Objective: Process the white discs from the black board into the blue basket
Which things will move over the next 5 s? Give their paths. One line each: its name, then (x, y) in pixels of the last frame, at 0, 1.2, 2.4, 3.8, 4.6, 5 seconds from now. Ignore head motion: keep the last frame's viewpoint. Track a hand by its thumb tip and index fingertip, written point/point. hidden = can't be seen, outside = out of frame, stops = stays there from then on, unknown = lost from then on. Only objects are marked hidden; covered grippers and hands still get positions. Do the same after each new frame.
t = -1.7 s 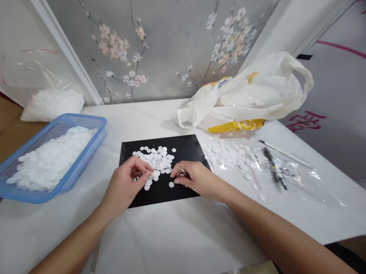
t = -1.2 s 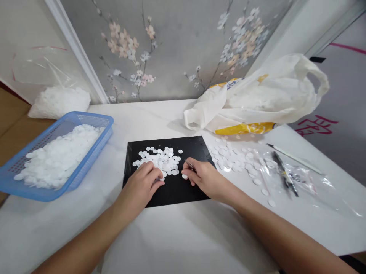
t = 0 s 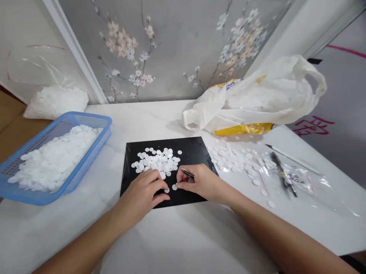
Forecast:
small metal clipper: (188, 174) (187, 170) (184, 162) (170, 185) (165, 191) (172, 178)
handful of white discs: hidden hidden (149, 183) (146, 183) (150, 187) (132, 181)
left hand: (167, 192)/(166, 191) (159, 181)/(163, 185) (156, 182)/(155, 187) (147, 189)/(148, 191) (151, 187)/(150, 191) (145, 184)/(148, 182)
right hand: (178, 185)/(181, 186) (179, 177)/(181, 179) (175, 176)/(183, 174) (171, 193)/(164, 193) (161, 204)/(162, 201) (166, 186)/(165, 187)

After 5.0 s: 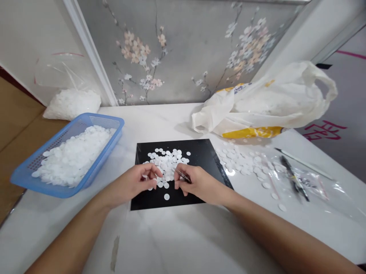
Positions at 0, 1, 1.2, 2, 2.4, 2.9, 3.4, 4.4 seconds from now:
small metal clipper: (184, 176) (173, 184) (170, 182) (170, 188) (176, 177) (189, 174) (200, 154) (184, 178)
left hand: (159, 180)/(161, 179) (158, 187)/(156, 188) (148, 174)/(142, 169) (150, 191)/(150, 189) (154, 175)/(150, 176) (186, 213)/(185, 207) (202, 212)/(204, 206) (173, 189)/(170, 192)
right hand: (178, 184)/(177, 184) (169, 189)/(170, 188) (170, 183)/(170, 187) (167, 197)/(169, 196) (173, 177)/(167, 177) (181, 179)/(180, 183) (188, 162)/(188, 166) (175, 189)/(179, 191)

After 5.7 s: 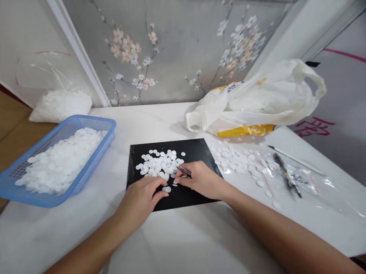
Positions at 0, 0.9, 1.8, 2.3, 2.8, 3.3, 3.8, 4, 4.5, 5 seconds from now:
small metal clipper: (184, 171) (188, 176) (181, 177) (182, 176) (190, 162) (207, 163) (181, 179) (175, 183) (182, 179) (184, 173)
handful of white discs: hidden hidden (152, 175) hidden hidden hidden hidden (138, 189) (144, 187) (149, 186)
left hand: (164, 190)/(165, 189) (169, 194)/(164, 189) (151, 174)/(156, 174) (158, 187)/(160, 190) (157, 181)/(160, 188) (160, 184)/(162, 189) (163, 186)/(160, 191) (149, 178)/(143, 185) (157, 195)/(156, 194) (155, 186)/(154, 193)
right hand: (179, 179)/(180, 183) (182, 182)/(184, 183) (174, 184)/(173, 186) (176, 182)/(176, 184) (179, 170)/(186, 176) (200, 171)/(202, 173) (172, 185)/(171, 186) (170, 189)/(168, 190) (177, 185)/(176, 187) (175, 180)/(179, 182)

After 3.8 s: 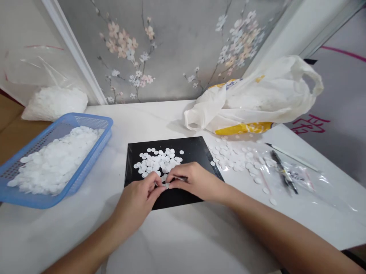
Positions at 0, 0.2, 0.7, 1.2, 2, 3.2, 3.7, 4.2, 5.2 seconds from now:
small metal clipper: (179, 178) (173, 182) (180, 177) (182, 171) (180, 175) (180, 180) (190, 157) (181, 169) (187, 164)
handful of white discs: hidden (136, 188) (142, 187) (147, 185) (143, 182) hidden (137, 184) hidden hidden
left hand: (161, 185)/(158, 190) (147, 177)/(141, 185) (155, 194)/(154, 193) (153, 185)/(152, 192) (152, 180)/(150, 186) (157, 187)/(158, 187) (146, 175)/(139, 181) (160, 187)/(158, 184) (147, 173)/(149, 175)
right hand: (171, 184)/(170, 185) (169, 188)/(166, 189) (175, 184)/(175, 185) (173, 179)/(177, 181) (175, 179)/(175, 181) (174, 185)/(175, 187) (185, 173)/(183, 166) (175, 177)/(176, 178) (180, 172)/(178, 173)

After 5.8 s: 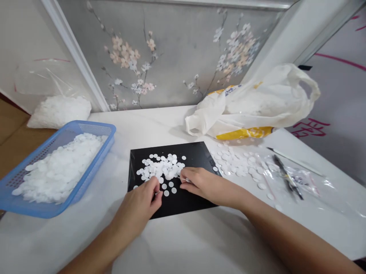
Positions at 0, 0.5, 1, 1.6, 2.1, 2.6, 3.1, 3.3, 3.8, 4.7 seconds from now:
small metal clipper: (186, 180) (173, 184) (168, 187) (182, 181) (175, 183) (171, 186) (167, 192) (161, 194) (171, 194) (57, 127)
handful of white discs: (142, 184) (134, 185) (149, 186) (148, 183) (147, 181) (144, 182) (140, 184) (113, 183) hidden hidden
left hand: (158, 192)/(156, 195) (143, 173)/(140, 191) (151, 187)/(152, 189) (152, 193)/(156, 189) (150, 180)/(151, 185) (148, 190)/(147, 189) (144, 184)/(143, 187) (124, 175)/(115, 179) (130, 183)/(133, 187) (46, 162)/(58, 154)
right hand: (182, 184)/(185, 187) (174, 191)/(175, 192) (166, 193)/(163, 189) (177, 183)/(174, 186) (170, 191)/(171, 190) (171, 192)/(172, 194) (164, 198)/(162, 194) (161, 196)/(162, 197) (175, 195)/(172, 200) (50, 129)/(58, 141)

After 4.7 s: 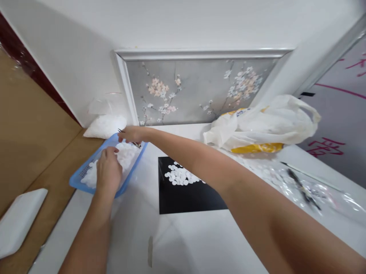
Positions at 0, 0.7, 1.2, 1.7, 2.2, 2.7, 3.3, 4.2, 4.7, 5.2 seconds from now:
small metal clipper: (122, 132) (209, 168) (215, 180) (223, 182) (232, 178) (226, 179) (224, 177) (215, 179) (210, 180) (209, 181)
left hand: (114, 155)/(119, 150) (197, 189)/(196, 169) (203, 198)/(204, 172) (204, 202)/(211, 183) (200, 195)/(208, 192) (203, 189)/(208, 185) (206, 179)/(207, 184) (211, 179)/(209, 180) (207, 177)/(207, 180) (208, 179)/(209, 184)
right hand: (117, 134)/(121, 142) (208, 169)/(204, 172) (211, 185)/(211, 183) (218, 185)/(220, 187) (233, 181)/(217, 176) (219, 181)/(220, 182) (219, 182)/(217, 182) (219, 171)/(215, 176) (217, 181)/(204, 170) (216, 182)/(203, 176)

